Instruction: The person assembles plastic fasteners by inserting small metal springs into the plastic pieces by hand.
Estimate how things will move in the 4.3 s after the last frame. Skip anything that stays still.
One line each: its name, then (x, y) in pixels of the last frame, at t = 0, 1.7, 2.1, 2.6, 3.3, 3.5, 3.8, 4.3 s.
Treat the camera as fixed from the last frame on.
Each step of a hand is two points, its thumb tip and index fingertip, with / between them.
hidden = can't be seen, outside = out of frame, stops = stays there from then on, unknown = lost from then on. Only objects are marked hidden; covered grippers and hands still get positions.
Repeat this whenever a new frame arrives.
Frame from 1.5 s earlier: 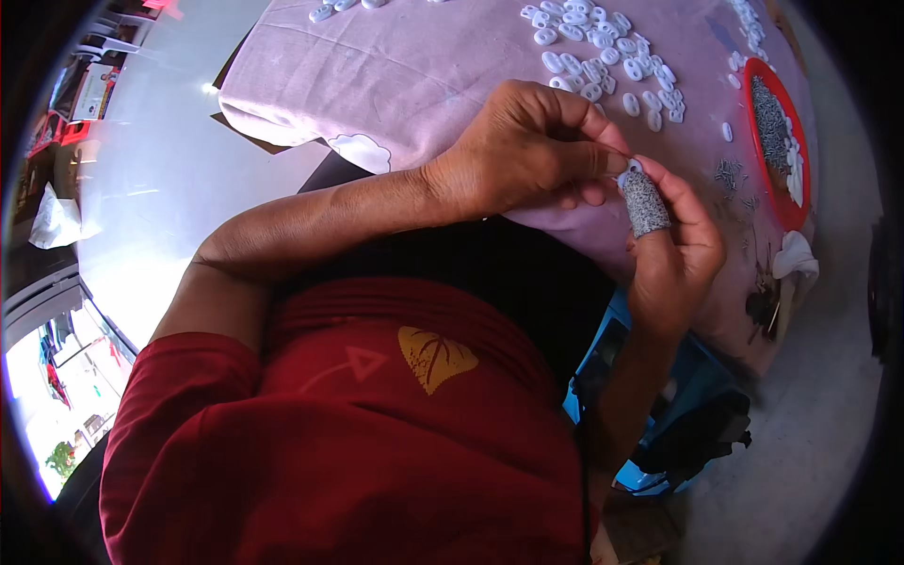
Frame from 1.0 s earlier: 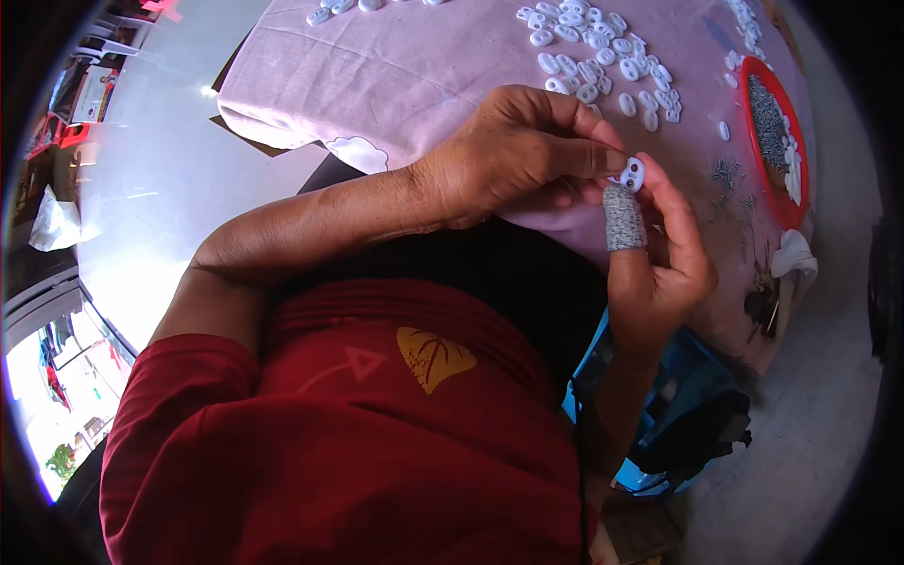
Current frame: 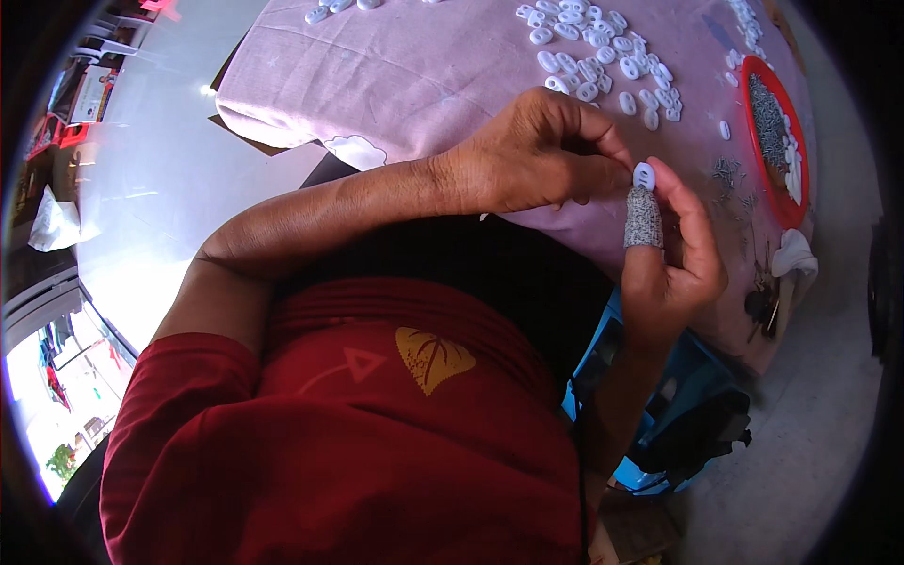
white oval two-hole fastener shell: (644, 177) (714, 173) (706, 181) (711, 189) (710, 186) (711, 187) (709, 183) (712, 190)
thin pointed pick: hidden (749, 203) (773, 205) (739, 201) (727, 202) (722, 198) (709, 191) (713, 205)
left hand: (624, 182)/(627, 179) (686, 170)/(685, 167) (685, 169)/(683, 170) (686, 169)/(686, 170) (682, 167)/(688, 166) (681, 168)/(687, 167) (681, 165)/(688, 164) (686, 168)/(687, 172)
right hand: (650, 208)/(661, 167) (756, 229)/(757, 214) (766, 228)/(767, 215) (728, 211)/(735, 195) (712, 209)/(716, 192) (708, 204)/(713, 190) (700, 199)/(701, 185) (706, 207)/(710, 190)

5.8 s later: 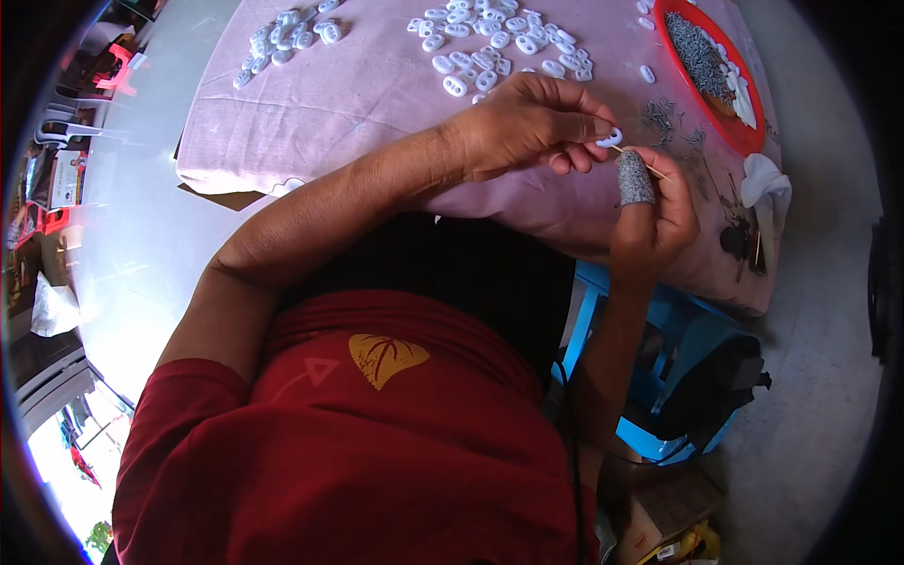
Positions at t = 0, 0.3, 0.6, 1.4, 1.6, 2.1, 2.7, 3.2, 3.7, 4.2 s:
white oval two-hole fastener shell: (610, 138) (610, 143) (609, 135) (625, 132) (647, 135) stops
small white plastic fastener insert: hidden hidden hidden hidden hidden hidden hidden (561, 143) (568, 162) (564, 170)
left hand: (602, 128)/(614, 130) (603, 134)/(613, 136) (607, 128)/(612, 132) (622, 125)/(630, 122) (636, 123)/(642, 117) (541, 79)/(551, 70) (516, 102)/(528, 87) (555, 143)/(566, 132) (552, 159)/(574, 149) (552, 166)/(571, 156)
right hand: (635, 169)/(637, 150) (634, 170)/(633, 154) (631, 170)/(633, 155) (658, 198)/(663, 178) (615, 197)/(614, 159) (621, 175)/(620, 156) (596, 160)/(594, 141) (608, 177)/(605, 149) (588, 190)/(598, 162) (582, 191)/(594, 165)

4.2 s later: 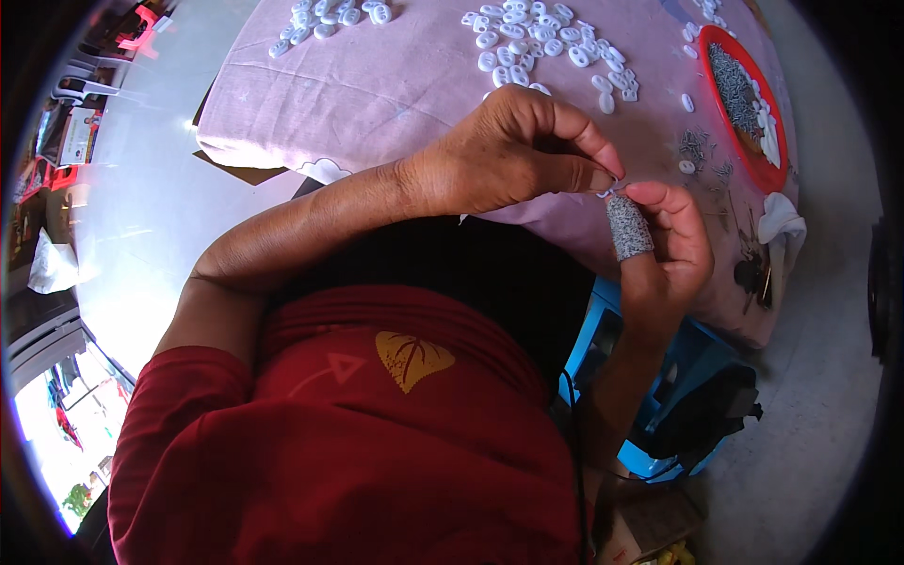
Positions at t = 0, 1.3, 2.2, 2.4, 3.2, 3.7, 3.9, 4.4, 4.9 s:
white oval two-hole fastener shell: (686, 167) (686, 167) (686, 167) (680, 164) (689, 159) (689, 153) (690, 150) (646, 170) (617, 174)
small white plastic fastener insert: (607, 189) (589, 182) (587, 158) stops
small metal spring: (620, 188) hidden (601, 157) stops
left hand: (597, 183)/(615, 176) (583, 172)/(597, 169) (585, 149)/(600, 147) stops
right hand: (620, 211)/(635, 188) (610, 192)/(613, 183) (704, 190)/(708, 157) (695, 190)/(695, 159) (697, 182)/(700, 155) (698, 171)/(699, 148) (702, 171)/(703, 149) (653, 181)/(660, 158) (632, 199)/(634, 161)

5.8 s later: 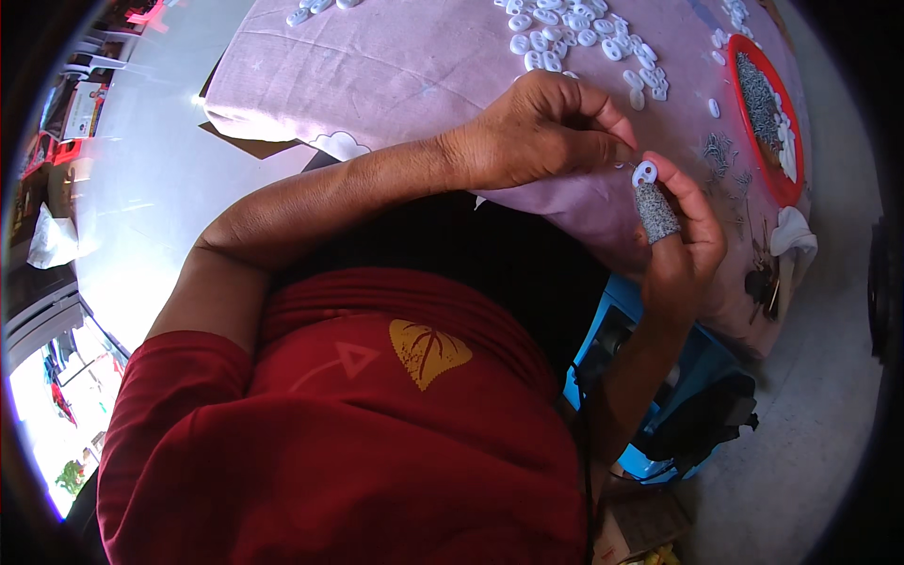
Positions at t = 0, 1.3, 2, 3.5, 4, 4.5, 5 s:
white oval two-hole fastener shell: (644, 174) (636, 166) (635, 159) (633, 175) (636, 172) (639, 168) (625, 167)
left hand: (616, 152)/(632, 151) (612, 153)/(630, 145) (629, 148)/(633, 142) (627, 161)/(626, 172) (626, 163)/(624, 170) (626, 148)/(633, 156) (617, 153)/(620, 162)
right hand: (655, 205)/(654, 159) (646, 191)/(647, 149) (628, 181)/(646, 140) (637, 192)/(642, 149) (643, 193)/(637, 149) (633, 187)/(650, 142) (626, 182)/(641, 143)

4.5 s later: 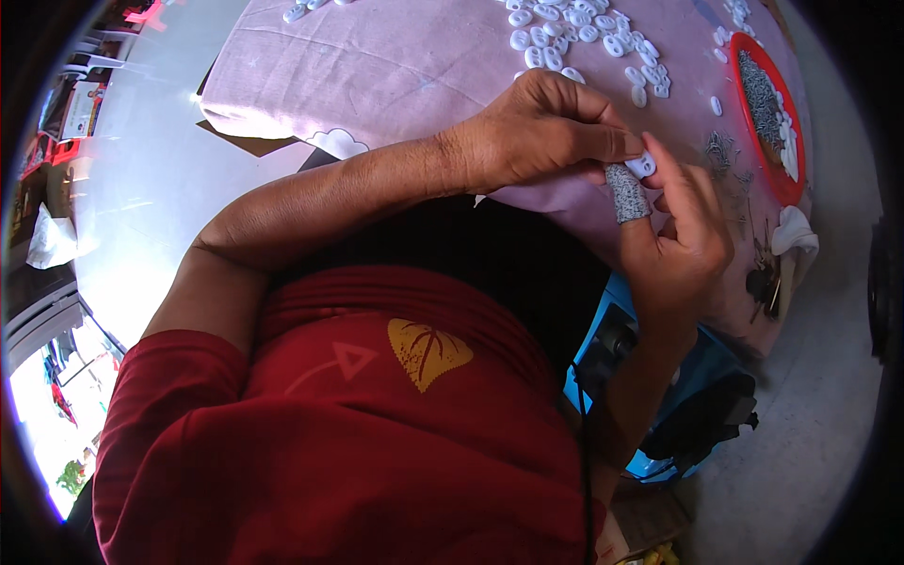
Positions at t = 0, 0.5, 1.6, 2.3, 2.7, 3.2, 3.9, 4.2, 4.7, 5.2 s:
small white plastic fastener insert: hidden hidden hidden hidden hidden (634, 89) (649, 97) (651, 128) (651, 147) (647, 152)
small metal spring: hidden hidden hidden hidden hidden hidden (654, 147) (653, 157) (652, 160) (646, 166)
left hand: (626, 145)/(633, 153) (617, 150)/(620, 159) outside (559, 51)/(567, 43) (590, 66)/(597, 54) (618, 83)/(635, 76) (628, 92)/(645, 91) (625, 126)/(646, 123) (625, 135)/(651, 133) (623, 141)/(647, 138)
right hand: (634, 184)/(651, 138) (626, 179)/(642, 140) (651, 175)/(649, 151) (691, 186)/(694, 164) (703, 186)/(704, 163) (679, 166)/(685, 151) (659, 166)/(662, 147) (660, 177)/(660, 157) (660, 183)/(667, 165) (653, 184)/(659, 174)

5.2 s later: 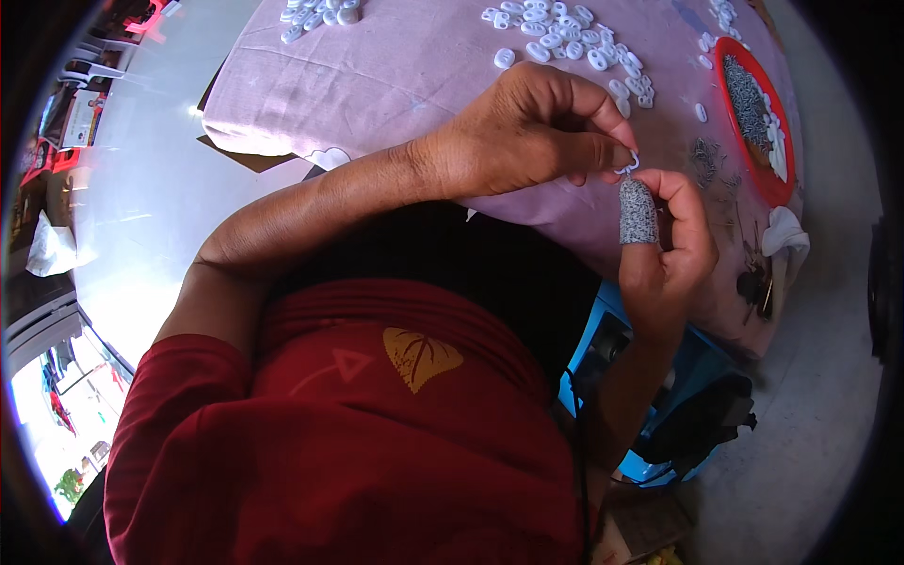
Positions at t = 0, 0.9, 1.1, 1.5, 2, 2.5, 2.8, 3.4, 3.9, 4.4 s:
small white plastic fastener insert: (629, 164) (611, 172) (613, 170) (608, 173) (607, 179) (607, 171) (610, 147) (615, 156) (616, 118) (533, 51)
small metal spring: (629, 177) (616, 177) (621, 178) (614, 182) (615, 174) (616, 165) (616, 160) (619, 145) (622, 132) (541, 64)
left hand: (605, 154)/(629, 150) (606, 167)/(615, 167) (605, 163)/(616, 163) (601, 166)/(609, 164) (599, 174)/(607, 173) (599, 169)/(606, 172) (605, 141)/(610, 144) (611, 154)/(617, 153) (600, 110)/(609, 113) (515, 47)/(531, 50)
right hand: (637, 194)/(641, 184) (627, 194)/(630, 181) (633, 200)/(634, 179) (625, 206)/(628, 188) (622, 210)/(624, 188) (612, 198)/(614, 181) (625, 182)/(629, 165) (630, 184)/(629, 167) (621, 171)/(626, 149) (586, 159)/(576, 129)

